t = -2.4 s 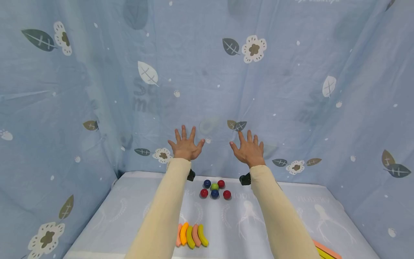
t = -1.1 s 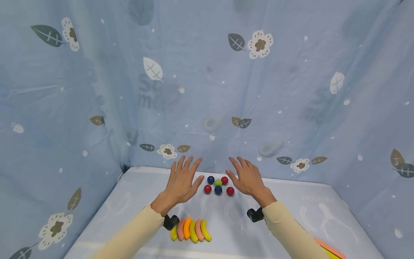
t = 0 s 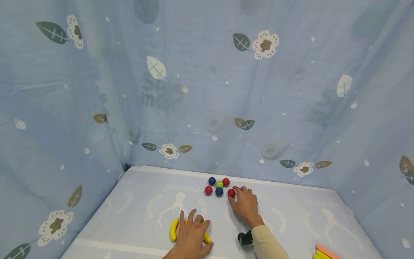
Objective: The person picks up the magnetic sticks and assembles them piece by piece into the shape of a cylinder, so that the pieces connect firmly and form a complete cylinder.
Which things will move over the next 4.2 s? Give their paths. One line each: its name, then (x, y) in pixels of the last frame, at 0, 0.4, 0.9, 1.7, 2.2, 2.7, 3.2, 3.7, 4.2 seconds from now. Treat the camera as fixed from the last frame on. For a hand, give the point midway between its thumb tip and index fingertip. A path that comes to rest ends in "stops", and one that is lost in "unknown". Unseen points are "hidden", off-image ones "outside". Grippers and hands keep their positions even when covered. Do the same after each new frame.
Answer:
yellow curved magnetic stick: (206, 237) (208, 241) (209, 246) (208, 251) (208, 251) (208, 251) (208, 251) (210, 252) (210, 254)
red magnetic ball: (231, 193) (230, 194) (233, 198) (231, 207) (227, 219) (229, 222) (225, 233) (221, 243) (220, 246)
left hand: (210, 236) (213, 241) outside outside stops
right hand: (230, 194) (229, 196) (232, 200) (227, 208) (224, 221) (222, 224) (219, 234) (216, 244) (214, 247)

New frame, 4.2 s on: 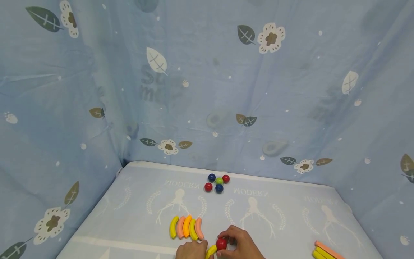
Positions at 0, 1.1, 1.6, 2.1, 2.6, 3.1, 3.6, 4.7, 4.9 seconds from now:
yellow curved magnetic stick: (211, 251) (206, 255) hidden hidden (206, 255) (205, 254) (207, 258) hidden hidden
red magnetic ball: (221, 244) (213, 246) hidden hidden (211, 246) (210, 243) (210, 248) hidden hidden
pink curved magnetic stick: (199, 229) (199, 229) (199, 232) (205, 231) (219, 229) (223, 234) (223, 238) (214, 244) (213, 246)
right hand: (215, 244) (198, 223) (199, 229) (203, 231) (217, 231) (221, 236) (219, 239) (213, 238) (214, 219)

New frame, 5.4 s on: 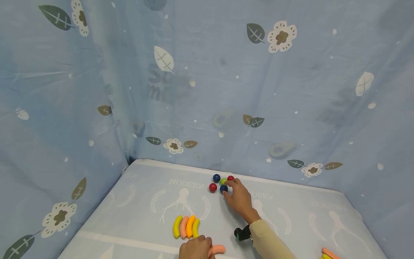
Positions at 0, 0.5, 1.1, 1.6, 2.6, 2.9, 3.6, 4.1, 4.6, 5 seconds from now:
pink curved magnetic stick: (217, 249) (216, 249) (216, 249) (216, 250) (214, 249) (214, 249) (213, 248) (212, 248) (209, 250) (207, 252)
blue magnetic ball: (224, 189) (223, 189) (225, 194) (227, 198) (229, 218) (230, 232) (226, 243) (225, 246) (220, 247) (216, 248)
right hand: (222, 189) (221, 190) (221, 194) (222, 200) (224, 220) (225, 234) (222, 243) (221, 246) (215, 248) (211, 249)

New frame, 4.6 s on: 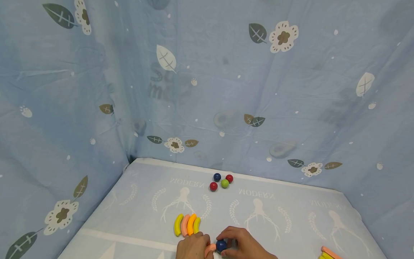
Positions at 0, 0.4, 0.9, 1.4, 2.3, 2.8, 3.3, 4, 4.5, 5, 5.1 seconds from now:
blue magnetic ball: (221, 245) (217, 246) (216, 249) (215, 250) (215, 248) (214, 246) (213, 246) (209, 243) hidden hidden hidden
yellow curved magnetic stick: (197, 225) (197, 225) (197, 225) (196, 231) (218, 227) (226, 234) (226, 238) (219, 234) (216, 232) stops
left hand: (207, 253) (207, 254) (206, 255) outside (205, 258) (204, 257) (204, 257) (211, 240) (213, 236) (210, 238) (210, 239)
right hand: (216, 246) (212, 247) (199, 227) (196, 232) (214, 229) (221, 236) (221, 240) (215, 236) (212, 234) (211, 199) (210, 193)

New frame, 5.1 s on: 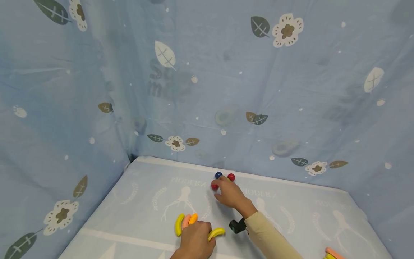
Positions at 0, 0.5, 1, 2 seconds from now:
red magnetic ball: (215, 186) (214, 194) (224, 211) (229, 233)
right hand: (211, 193) (209, 196) (218, 213) (222, 234)

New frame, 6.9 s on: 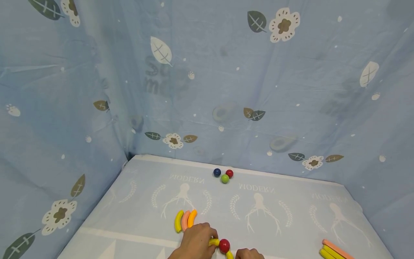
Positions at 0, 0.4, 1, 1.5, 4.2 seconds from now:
yellow curved magnetic stick: hidden (232, 251) (237, 223) (237, 227) (238, 231)
yellow curved magnetic stick: (213, 242) (214, 238) (215, 225) (215, 226) (214, 229)
red magnetic ball: (224, 245) (225, 240) (226, 217) (226, 218) (226, 221)
left hand: (215, 246) (215, 242) (216, 223) (216, 223) (215, 171)

